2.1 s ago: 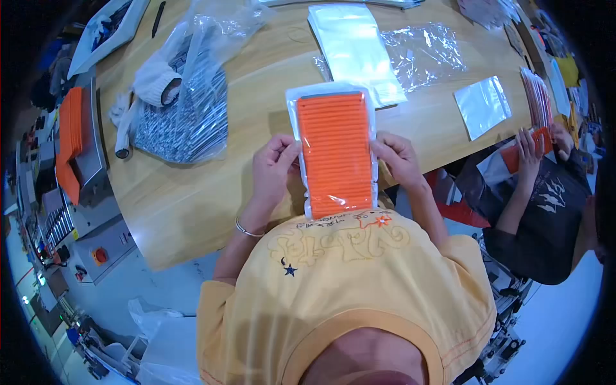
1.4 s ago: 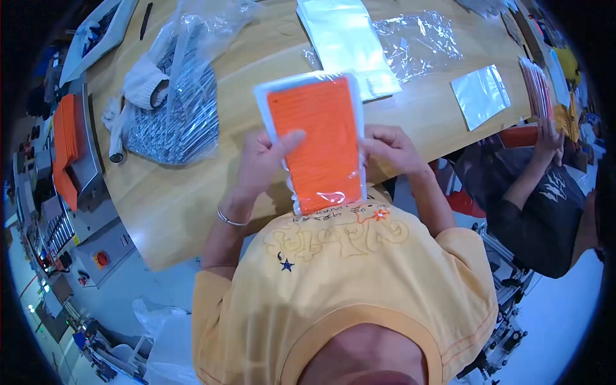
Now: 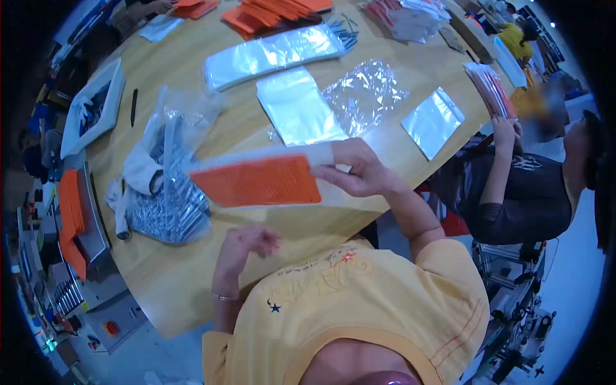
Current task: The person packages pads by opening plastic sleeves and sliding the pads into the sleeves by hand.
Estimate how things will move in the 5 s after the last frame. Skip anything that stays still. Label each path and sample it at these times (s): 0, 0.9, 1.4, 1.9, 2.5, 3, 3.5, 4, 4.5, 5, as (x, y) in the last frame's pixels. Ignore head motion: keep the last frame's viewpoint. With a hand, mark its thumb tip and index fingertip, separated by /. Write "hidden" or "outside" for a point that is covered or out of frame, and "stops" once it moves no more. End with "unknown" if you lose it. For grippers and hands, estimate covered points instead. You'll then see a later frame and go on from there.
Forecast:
orange pad packed in a plastic sleeve: (265, 178) (250, 187) (248, 193) (287, 159) outside outside stops
left hand: (261, 233)/(268, 233) (238, 190)/(235, 189) (233, 174)/(230, 173) (286, 120)/(287, 118) (262, 113)/(262, 110) (260, 114)/(260, 111) (262, 113)/(262, 111) stops
right hand: (318, 174)/(325, 176) (275, 174)/(290, 172) (274, 170)/(286, 166) (325, 129)/(325, 126) outside (334, 25)/(333, 25) (335, 70)/(333, 69) (297, 17)/(306, 6) (264, 17)/(288, 6) (254, 15)/outside

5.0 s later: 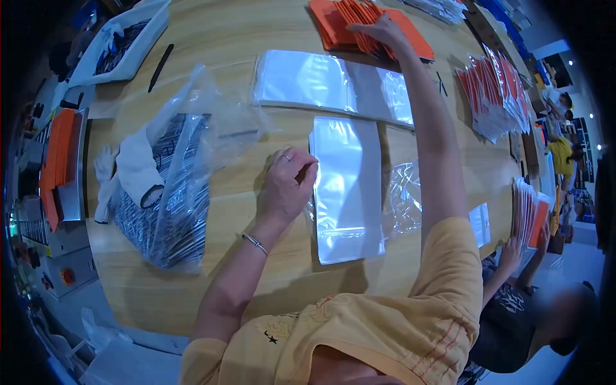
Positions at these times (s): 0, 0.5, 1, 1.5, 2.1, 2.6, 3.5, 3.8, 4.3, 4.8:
stack of orange pads: (366, 22) (384, 26) (387, 25) (465, 62) (489, 187) (474, 174) stops
white-backed clear plastic sleeve: (348, 190) (348, 190) (348, 190) (348, 190) (348, 190) (348, 190) (367, 240) (354, 296) (373, 295) (368, 235)
left hand: (314, 168)/(315, 165) (311, 165)/(312, 164) (312, 166)/(313, 168) (314, 171)/(316, 170) (319, 165)/(322, 162) (334, 184)/(334, 173) (342, 225)/(351, 220) (313, 255)/(320, 257) (322, 287)/(316, 289) (327, 249)/(326, 254)
right hand: (352, 25)/(372, 12) (385, 20)/(403, 19) (384, 23)/(396, 20) (444, 78)/(443, 57) (481, 173)/(475, 173) (487, 160)/(478, 147) (415, 261)/(437, 245) (387, 271)/(395, 266) (366, 294)/(378, 297) (333, 257)/(341, 266)

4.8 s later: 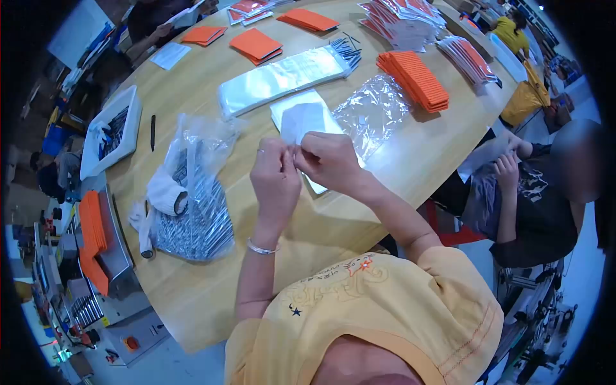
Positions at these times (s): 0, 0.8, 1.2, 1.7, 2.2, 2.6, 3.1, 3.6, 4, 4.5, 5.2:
white-backed clear plastic sleeve: (304, 122) (304, 121) (281, 118) (284, 91) (269, 112) (247, 126) (235, 130) (215, 134) (218, 132) (235, 138) (306, 164)
orange ribbed pad: hidden hidden hidden hidden hidden hidden (419, 70) (329, 166) (322, 162) (315, 184) (337, 223)
left hand: (293, 150)/(291, 151) (275, 147)/(275, 146) (253, 149)/(249, 143) (295, 145)/(294, 134) (298, 165)/(302, 119) (268, 142)/(277, 110) (236, 140)/(250, 109) (240, 142)/(247, 111) (263, 147)/(266, 108) (285, 181)/(289, 165) (295, 208)/(300, 201)
right hand: (298, 152)/(307, 157) (289, 146)/(300, 152) (305, 134)/(313, 140) (301, 176)/(292, 136) (288, 189)/(273, 139) (387, 92)/(389, 76) (412, 80)/(428, 74) (357, 206)/(338, 158) (340, 201)/(336, 157) (327, 218)/(334, 178) (351, 184)/(346, 187)

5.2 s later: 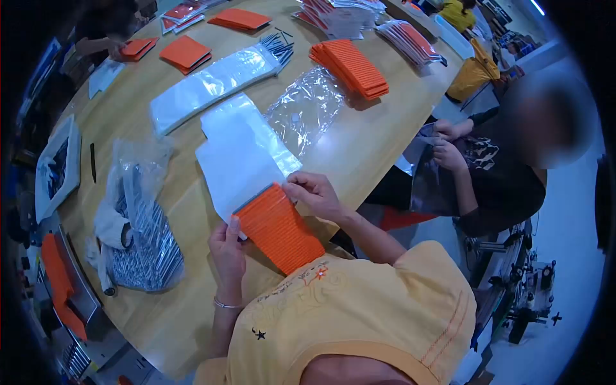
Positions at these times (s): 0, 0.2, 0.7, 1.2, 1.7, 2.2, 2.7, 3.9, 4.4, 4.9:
white-backed clear plastic sleeve: (241, 173) (244, 177) (260, 197) (240, 204) (246, 208) (245, 215) (252, 222) (256, 241) (254, 243) (238, 238)
orange ribbed pad: (280, 231) (277, 230) (287, 232) (266, 230) (262, 238) (259, 239) (261, 239) (257, 241) (255, 242) (240, 240)
left hand: (235, 222)/(240, 214) (234, 228)/(242, 231) (273, 268)/(276, 271) (232, 229)/(238, 226) (230, 236)/(239, 234) (226, 244)/(228, 247) (231, 253)/(231, 257) (230, 259)/(230, 258) (227, 262)/(226, 257) (219, 244)/(213, 230)
right hand: (288, 189)/(283, 193) (287, 195)/(284, 200) (320, 230)/(324, 237) (298, 227)/(303, 233) (280, 207)/(283, 216) (279, 215)/(287, 226) (285, 222)/(293, 232) (283, 217)/(282, 228) (284, 222)/(290, 234) (277, 236)/(281, 245)

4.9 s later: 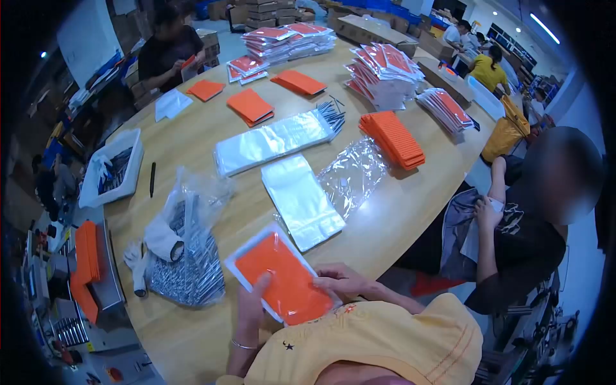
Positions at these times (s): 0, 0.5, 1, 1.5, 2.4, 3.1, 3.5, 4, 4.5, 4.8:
white-backed clear plastic sleeve: (282, 276) (255, 258) (258, 243) (267, 261) (285, 266) (283, 268) (282, 266) (279, 266) (274, 267) (271, 265)
orange ribbed pad: (283, 278) (251, 256) (254, 244) (263, 251) (285, 270) (282, 270) (280, 268) (278, 269) (273, 270) (270, 268)
left hand: (265, 278)/(261, 266) (225, 255)/(221, 243) (227, 256)/(229, 244) (245, 258)/(234, 250) (273, 251)/(274, 250) (258, 245)/(258, 247) (252, 241)/(252, 243) (256, 244)/(254, 246) (257, 248)/(257, 247) (251, 242)/(250, 242)
right hand: (316, 280)/(318, 288) (309, 260)/(313, 269) (309, 240)/(305, 241) (297, 250)/(304, 252) (286, 240)/(302, 238) (276, 242)/(295, 240) (280, 235)/(291, 233) (276, 237)/(285, 231) (267, 238)/(275, 227) (266, 222)/(273, 217)

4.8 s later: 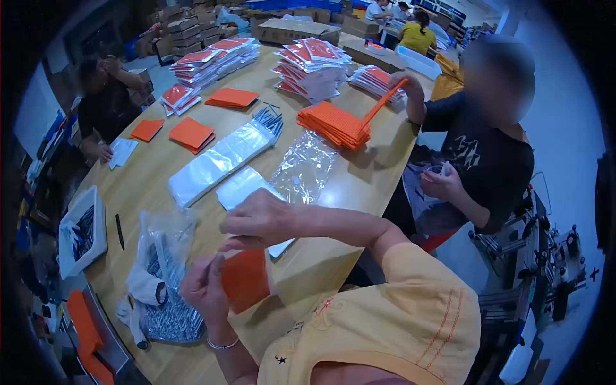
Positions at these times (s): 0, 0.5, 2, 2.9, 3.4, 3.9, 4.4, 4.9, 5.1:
white-backed clear plastic sleeve: (244, 276) hidden (256, 276) (259, 273) stops
orange ribbed pad: (244, 279) hidden (255, 278) (259, 275) stops
left hand: (220, 261)/(219, 260) (225, 257)/(229, 257) (233, 263)/(238, 261) (235, 263)/(234, 261) (226, 263)/(227, 261) (221, 265)/(222, 260) stops
right hand: (227, 237)/(232, 230) outside (267, 248)/(269, 241) (263, 245)/(269, 242) (255, 248)/(262, 243) (264, 240)/(270, 233) (271, 239)/(280, 231) (271, 241)/(278, 232) (268, 239)/(274, 233)

